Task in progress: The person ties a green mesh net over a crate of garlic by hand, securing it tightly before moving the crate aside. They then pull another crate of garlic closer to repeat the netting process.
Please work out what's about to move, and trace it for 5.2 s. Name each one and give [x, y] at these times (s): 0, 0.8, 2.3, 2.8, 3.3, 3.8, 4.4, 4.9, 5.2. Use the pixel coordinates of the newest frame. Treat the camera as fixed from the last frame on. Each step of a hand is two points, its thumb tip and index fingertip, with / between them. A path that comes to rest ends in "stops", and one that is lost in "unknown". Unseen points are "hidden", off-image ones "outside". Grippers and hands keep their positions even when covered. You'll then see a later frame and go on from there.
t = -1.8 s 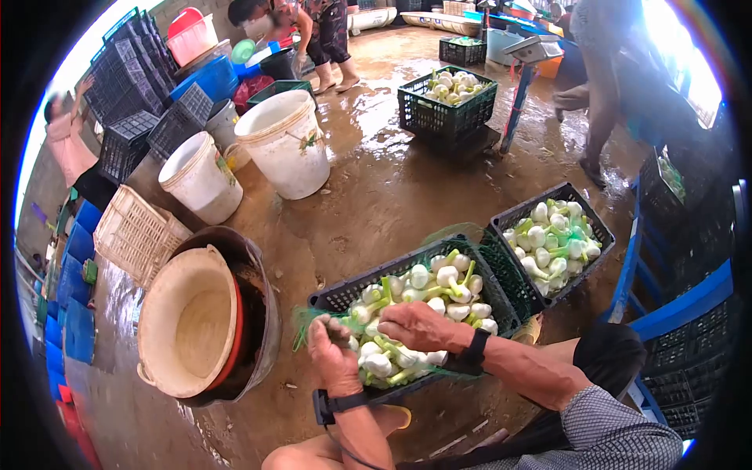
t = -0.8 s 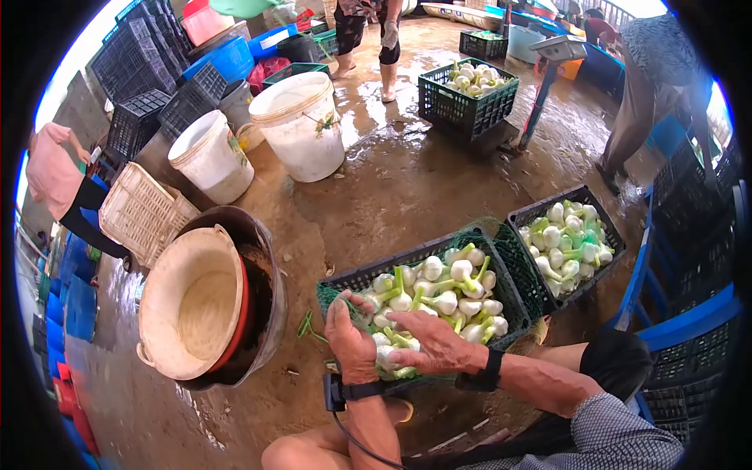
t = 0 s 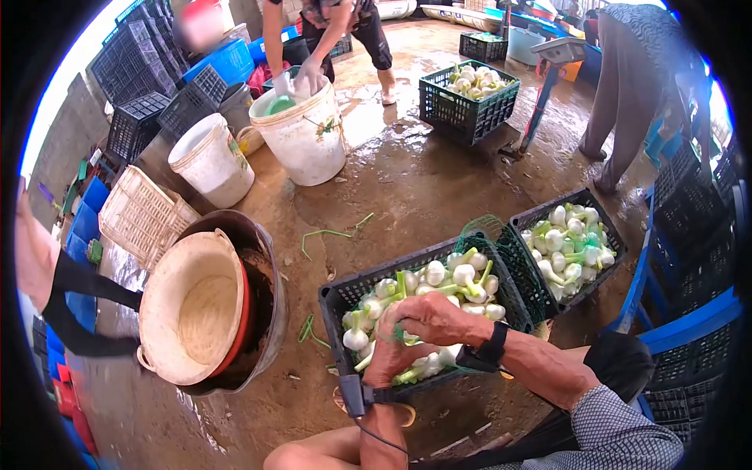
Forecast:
green mesh net: [397, 329] [404, 315] [393, 312] [396, 308] [396, 307] [405, 307] [448, 316] [436, 317] [446, 316]
left hand: [427, 337]/[414, 310] [415, 305]/[423, 310] [390, 301]/[403, 316] [396, 299]/[408, 317] [403, 300]/[414, 318] [414, 302]/[422, 313] [461, 316]/[449, 298] [454, 313]/[444, 290] [460, 308]/[454, 284]
right hand: [404, 325]/[395, 323] [520, 276]/[529, 259] [514, 341]/[514, 336] [481, 305]/[481, 303] [459, 313]/[463, 310] [455, 316]/[457, 313] [461, 299]/[459, 297] [443, 312]/[438, 296] [459, 311]/[448, 300]

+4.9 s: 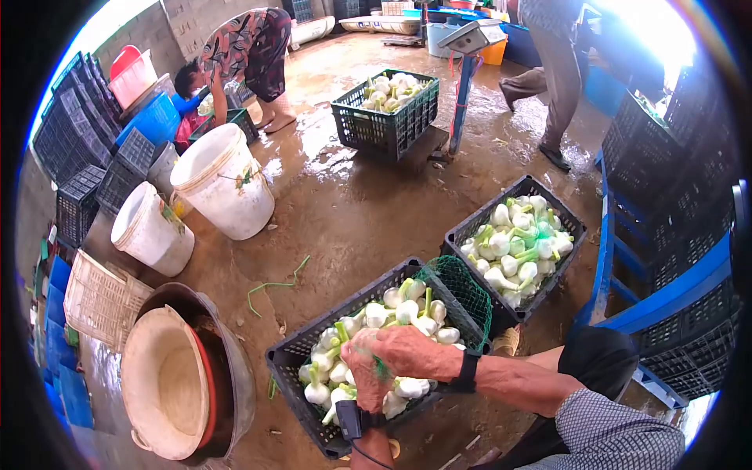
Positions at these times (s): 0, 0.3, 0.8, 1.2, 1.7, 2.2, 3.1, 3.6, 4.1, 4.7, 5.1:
green mesh net: [378, 365] [386, 364] [379, 367] [382, 355] [376, 357] [372, 355] [374, 357] [380, 364] [375, 358] [383, 349] [376, 354]
left hand: [400, 354]/[383, 334] [402, 350]/[389, 329] [402, 355]/[393, 342] [396, 345]/[393, 343] [387, 341]/[396, 345] [379, 341]/[392, 346] [385, 340]/[394, 344] [395, 346]/[399, 350] [385, 343]/[392, 350] [394, 331]/[395, 322] [391, 337]/[391, 332]
right hand: [382, 361]/[372, 347] [397, 359]/[382, 350] [384, 368]/[380, 355] [412, 341]/[401, 325] [464, 289]/[463, 289] [483, 315]/[480, 302] [423, 281]/[418, 286] [436, 299]/[424, 306] [388, 323]/[386, 323] [389, 322]/[383, 327] [384, 338]/[382, 333]

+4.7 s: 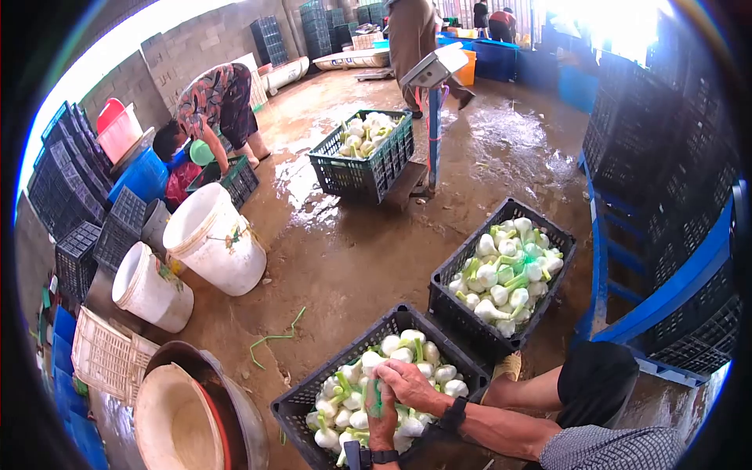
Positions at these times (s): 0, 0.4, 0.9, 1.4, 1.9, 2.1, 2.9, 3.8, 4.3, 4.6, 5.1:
green mesh net: [377, 396] [373, 401] [361, 399] [361, 398] [362, 399] [363, 400] [376, 396] [384, 401] [386, 403] [389, 398] [391, 399]
left hand: [385, 380]/[387, 370] [385, 383]/[385, 378] [366, 387]/[377, 391] [363, 386]/[374, 392] [363, 387]/[375, 392] [367, 387]/[381, 393] [385, 386]/[392, 390] [398, 386]/[388, 376] [403, 390]/[399, 383] [398, 386]/[399, 387] [391, 387]/[394, 379]
right hand: [380, 371]/[376, 375] [377, 386]/[376, 381] [413, 372]/[411, 369] [457, 404]/[452, 385] [452, 405]/[453, 402] [436, 362]/[439, 360] [388, 376]/[388, 372] [384, 400]/[387, 395] [381, 401]/[379, 391] [414, 408]/[408, 391] [412, 396]/[414, 393]

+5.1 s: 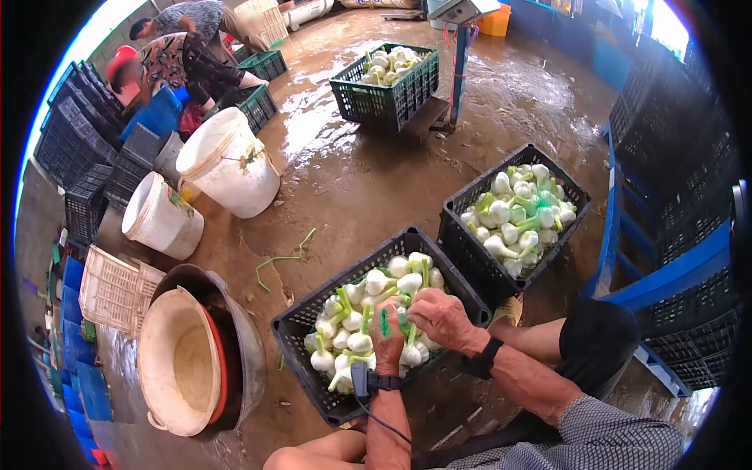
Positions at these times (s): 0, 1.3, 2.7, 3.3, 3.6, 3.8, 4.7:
green mesh net: [391, 320] [395, 322] [409, 322] [399, 319] [396, 318] [396, 319] [401, 323]
green tying string: hidden hidden [511, 303] [482, 310] [478, 311] [474, 362] [418, 213]
left hand: [393, 306]/[397, 300] [393, 307]/[407, 317] [420, 315]/[424, 318] [409, 308]/[413, 313] [407, 308]/[412, 310] [406, 309]/[412, 310] [409, 314]/[413, 314]
right hand: [413, 318]/[415, 314] [414, 334]/[421, 333] [459, 304]/[457, 307] [475, 330]/[475, 322] [469, 339]/[469, 340] [461, 401]/[459, 399] [413, 268]/[414, 268]

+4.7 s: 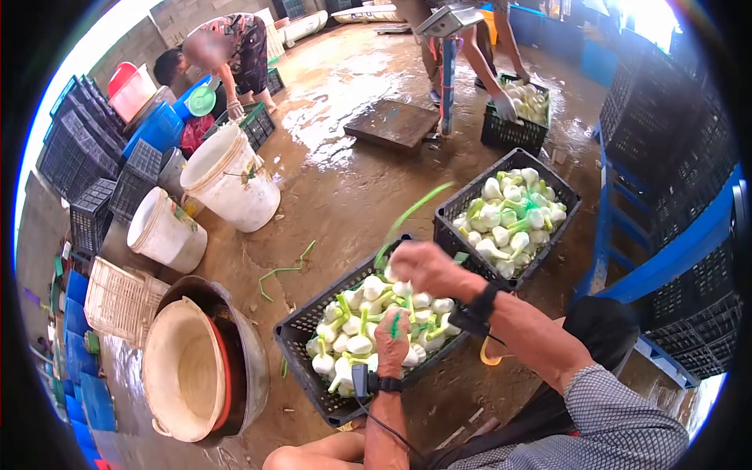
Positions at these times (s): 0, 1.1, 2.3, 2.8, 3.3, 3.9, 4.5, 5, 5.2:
green mesh net: [396, 323] [394, 319] [418, 314] [426, 328] [421, 326] [386, 360] [400, 327] [386, 322] [381, 320]
green tying string: [405, 217] [427, 273] [368, 336] [429, 349] [383, 307] [359, 358] [374, 273] [394, 270] [427, 283]
left hand: [404, 315]/[408, 315] [397, 313]/[401, 313] [405, 321]/[407, 314] [416, 324]/[416, 322] [413, 330]/[415, 314] [438, 333]/[433, 322] [404, 322]/[400, 308] [390, 311]/[393, 304] [384, 310]/[387, 304]
right hand: [403, 269]/[404, 269] [410, 318]/[407, 314] [357, 345]/[343, 344] [429, 372]/[432, 379] [389, 313]/[389, 310] [368, 351]/[376, 342] [375, 282]/[376, 291] [396, 267]/[392, 271] [433, 267]/[429, 271]

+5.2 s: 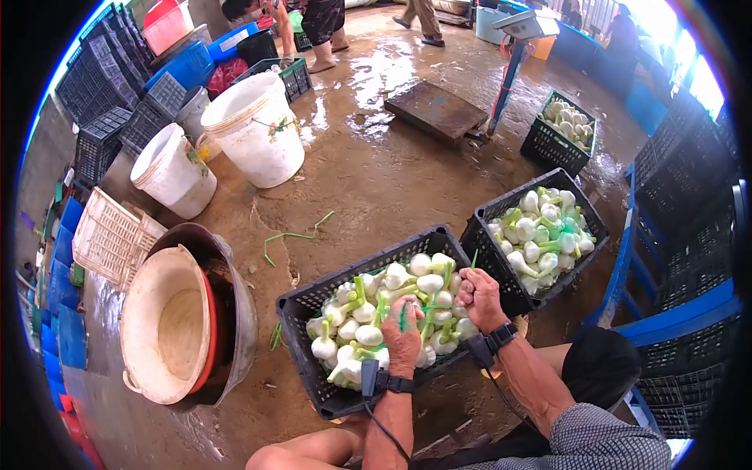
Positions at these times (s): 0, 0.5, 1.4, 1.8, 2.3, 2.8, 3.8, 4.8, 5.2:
green mesh net: [404, 316] [414, 312] [434, 306] [435, 318] [439, 325] [390, 353] [408, 321] [403, 331] [403, 327]
green tying string: [461, 286] [458, 337] [368, 298] [356, 352] [420, 313] [350, 355] [431, 340] [378, 317] [365, 302]
left hand: [410, 306]/[415, 300] [415, 298]/[415, 299] [423, 314]/[422, 309] [427, 321]/[425, 316] [431, 326]/[430, 320] [438, 336]/[437, 330] [410, 307]/[417, 313] [415, 322]/[421, 319] [406, 320]/[415, 322]
right hand: [469, 270]/[463, 274] [489, 321]/[480, 325] [338, 308]/[336, 296] [381, 445]/[362, 436] [421, 306]/[425, 301] [379, 347]/[381, 341] [458, 333]/[455, 349] [396, 329]/[404, 326] [415, 327]/[413, 318]

